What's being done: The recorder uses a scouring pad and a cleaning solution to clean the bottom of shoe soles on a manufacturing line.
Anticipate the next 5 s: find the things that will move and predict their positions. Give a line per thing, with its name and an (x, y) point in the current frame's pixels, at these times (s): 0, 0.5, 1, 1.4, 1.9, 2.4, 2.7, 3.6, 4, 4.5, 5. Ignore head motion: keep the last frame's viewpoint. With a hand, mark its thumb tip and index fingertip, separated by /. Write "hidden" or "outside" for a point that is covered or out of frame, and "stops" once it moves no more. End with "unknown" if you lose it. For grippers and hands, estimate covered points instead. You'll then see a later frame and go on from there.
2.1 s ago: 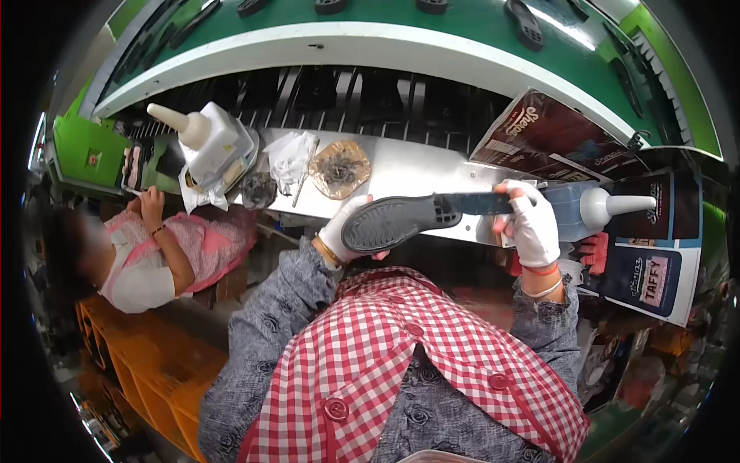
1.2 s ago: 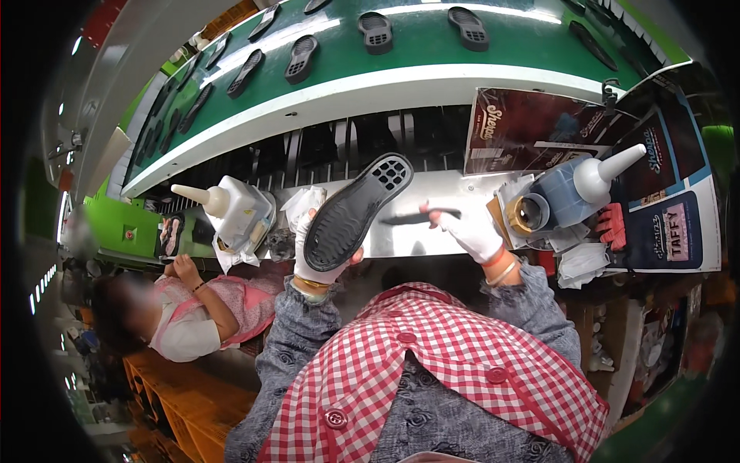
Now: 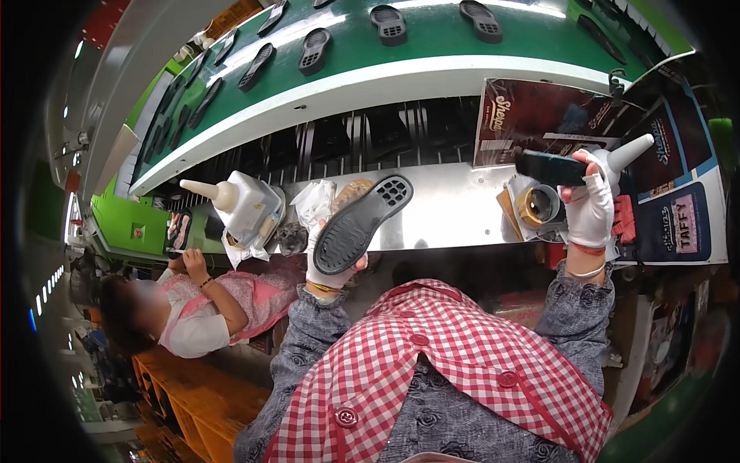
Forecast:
teal scrubbing brush: (550, 168) (486, 192) (469, 171) (478, 193) (566, 189) (597, 251) (577, 239) (546, 212) (523, 207) (474, 205) (464, 223)
black shoe sole: (362, 223) (375, 217) (419, 197) (451, 178) (491, 140) (570, 27) stops
black shoe sole: (481, 21) (481, 21) (481, 21) (481, 21) (481, 21) (489, 16) (490, 15) (440, 210) (431, 207) (449, 203) (444, 191)
left hand: (317, 220)/(355, 218) (326, 220)/(378, 215) (380, 205)/(426, 207) (414, 181)/(455, 186) (461, 131)/(497, 139) (522, 38)/(493, 22) (480, 10)/(486, 12) (424, 214)/(442, 204) (400, 204)/(428, 200) (403, 197)/(446, 193) (410, 204)/(440, 185)
right hand: (594, 165)/(575, 155) (525, 179)/(511, 174) (502, 164)/(491, 154) (505, 186)/(494, 181) (576, 228)/(581, 209) (604, 283)/(609, 266) (597, 256)/(594, 245) (557, 209)/(556, 206) (554, 204)/(543, 203) (504, 196)/(494, 190) (486, 211)/(477, 207)

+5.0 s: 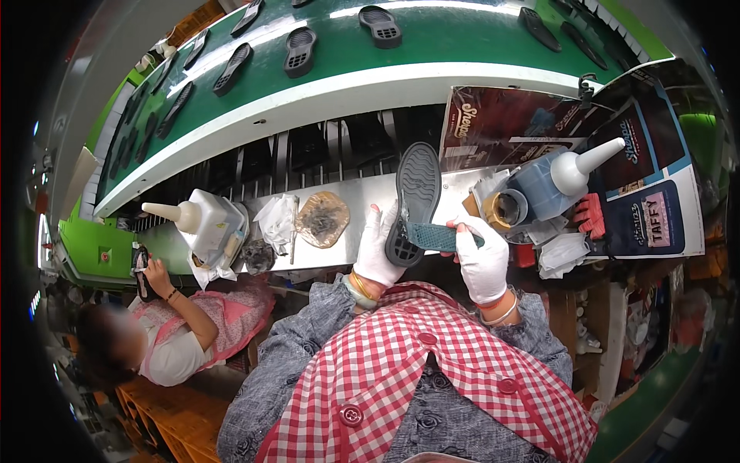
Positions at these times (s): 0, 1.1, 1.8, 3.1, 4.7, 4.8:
teal scrubbing brush: (437, 237) (416, 265) (396, 272) (514, 217) (439, 234) (438, 237)
black shoe sole: (413, 204) (425, 244) (421, 275) (407, 232) (419, 213) (419, 214)
left hand: (380, 221)/(409, 197) (395, 230)/(428, 230) (390, 219)/(421, 248) (385, 235)/(407, 236) (385, 236)/(419, 223) (384, 235)/(419, 223)
right hand: (459, 224)/(449, 220) (433, 244)/(425, 246) (400, 247)/(398, 253) (528, 212)/(524, 210) (469, 218)/(459, 215) (468, 221)/(458, 217)

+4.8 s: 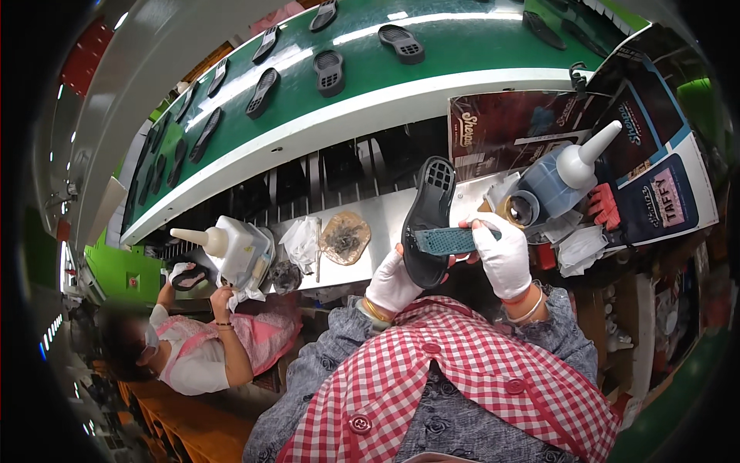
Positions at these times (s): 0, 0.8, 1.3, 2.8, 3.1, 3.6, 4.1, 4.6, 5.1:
teal scrubbing brush: (446, 241) (426, 274) (409, 278) (424, 237) (422, 248) (469, 202) (474, 199) (453, 225) (584, 224)
black shoe sole: (429, 222) (432, 242) (425, 276) (409, 227) (416, 227) (418, 225) (433, 224) (454, 192) (511, 33)
left hand: (397, 244)/(430, 231) (388, 243)/(425, 244) (389, 252)/(417, 268) (371, 240)/(410, 233) (375, 238)/(414, 235) (382, 237)/(421, 232) (395, 234)/(434, 232) (420, 198)/(449, 197) (499, 44)/(490, 37)
right hand: (474, 223)/(464, 220) (446, 252)/(435, 254) (414, 255)/(414, 261) (442, 226)/(431, 221) (440, 234)/(430, 227) (489, 196)/(479, 189) (495, 194)/(485, 187) (477, 243)/(475, 227) (593, 260)/(601, 243)

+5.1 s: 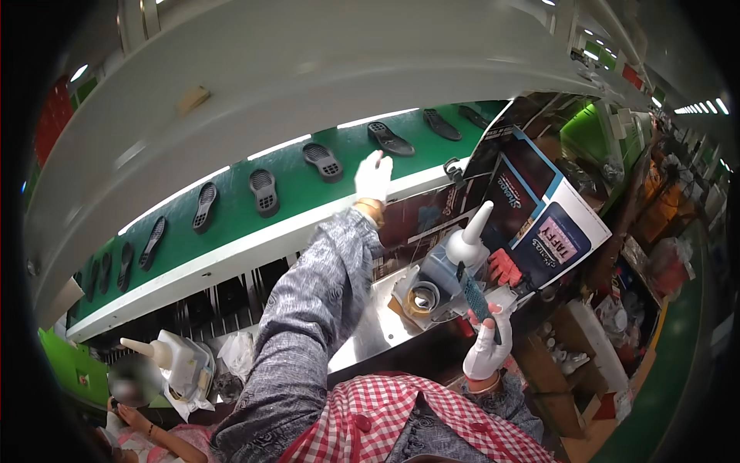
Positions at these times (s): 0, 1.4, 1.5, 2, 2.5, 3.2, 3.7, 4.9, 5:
teal scrubbing brush: (475, 297) (437, 301) (440, 305) (374, 330) (365, 340) (358, 362) (347, 365) (435, 275) (430, 279)
black shoe sole: (323, 161) (351, 340) (351, 340) (350, 332) (344, 326) (353, 330) (367, 357) (345, 315) (350, 330)
left hand: (393, 161)/(386, 154) (339, 348)/(350, 334) (338, 348)/(346, 332) (314, 341)/(345, 327) (333, 343)/(340, 323) (358, 356)/(342, 327) (324, 332)/(367, 337) (322, 335)/(329, 311) (360, 357)/(333, 325)
right hand: (491, 322)/(494, 307) (448, 293)/(447, 292) (452, 293)/(449, 294) (395, 313)/(386, 311) (382, 324)/(374, 323) (372, 347)/(366, 347) (349, 343)/(347, 349) (455, 268)/(449, 260) (449, 281)/(445, 263)

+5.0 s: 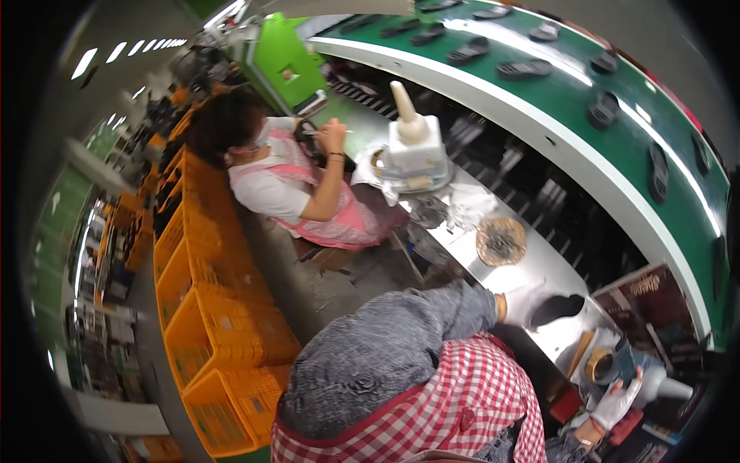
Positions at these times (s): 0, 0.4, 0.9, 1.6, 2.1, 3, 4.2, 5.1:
teal scrubbing brush: (624, 361) (620, 362) (616, 380) (606, 382) (601, 376) (572, 313) (583, 283) (548, 310)
black shoe sole: (557, 309) (549, 317) (563, 309) (575, 324) (568, 319) (570, 280) (555, 277) (555, 276)
left hand: (540, 334)/(560, 292) (537, 303)/(545, 317) (554, 295)/(561, 307) (560, 311)/(569, 326) (553, 310)/(563, 321) (539, 283)/(562, 291) (519, 286)/(552, 287) (527, 265)/(550, 275)
right hand: (626, 381)/(641, 368) (629, 379)/(633, 369) (628, 397)/(629, 388) (614, 387)/(613, 384) (610, 381)/(610, 378) (594, 324)/(592, 313) (607, 288)/(602, 278) (571, 311)/(564, 304)

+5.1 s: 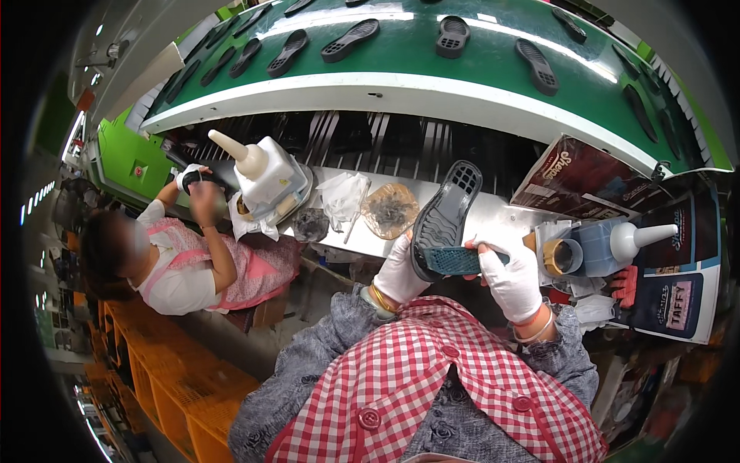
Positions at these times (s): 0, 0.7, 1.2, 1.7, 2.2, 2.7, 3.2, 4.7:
teal scrubbing brush: (454, 260) (430, 256) (436, 259) (461, 260) (467, 263) (517, 221) hidden hidden
black shoe sole: (446, 220) (446, 255) (440, 266) (437, 267) (443, 264) (435, 231) (434, 192) (403, 168)
left hand: (409, 228)/(442, 221) (410, 232)/(437, 246) (411, 285)/(425, 247) (412, 231)/(426, 258) (414, 231)/(435, 259) (399, 225)/(435, 226) (405, 214)/(434, 189) (372, 189)/(409, 168)
right hand: (480, 246)/(468, 244) (445, 236)/(440, 243) (442, 240)/(438, 243) (469, 242)/(465, 246) (492, 267)/(486, 256) (526, 246)/(540, 224) (461, 228)/(426, 196) (429, 193)/(411, 155)

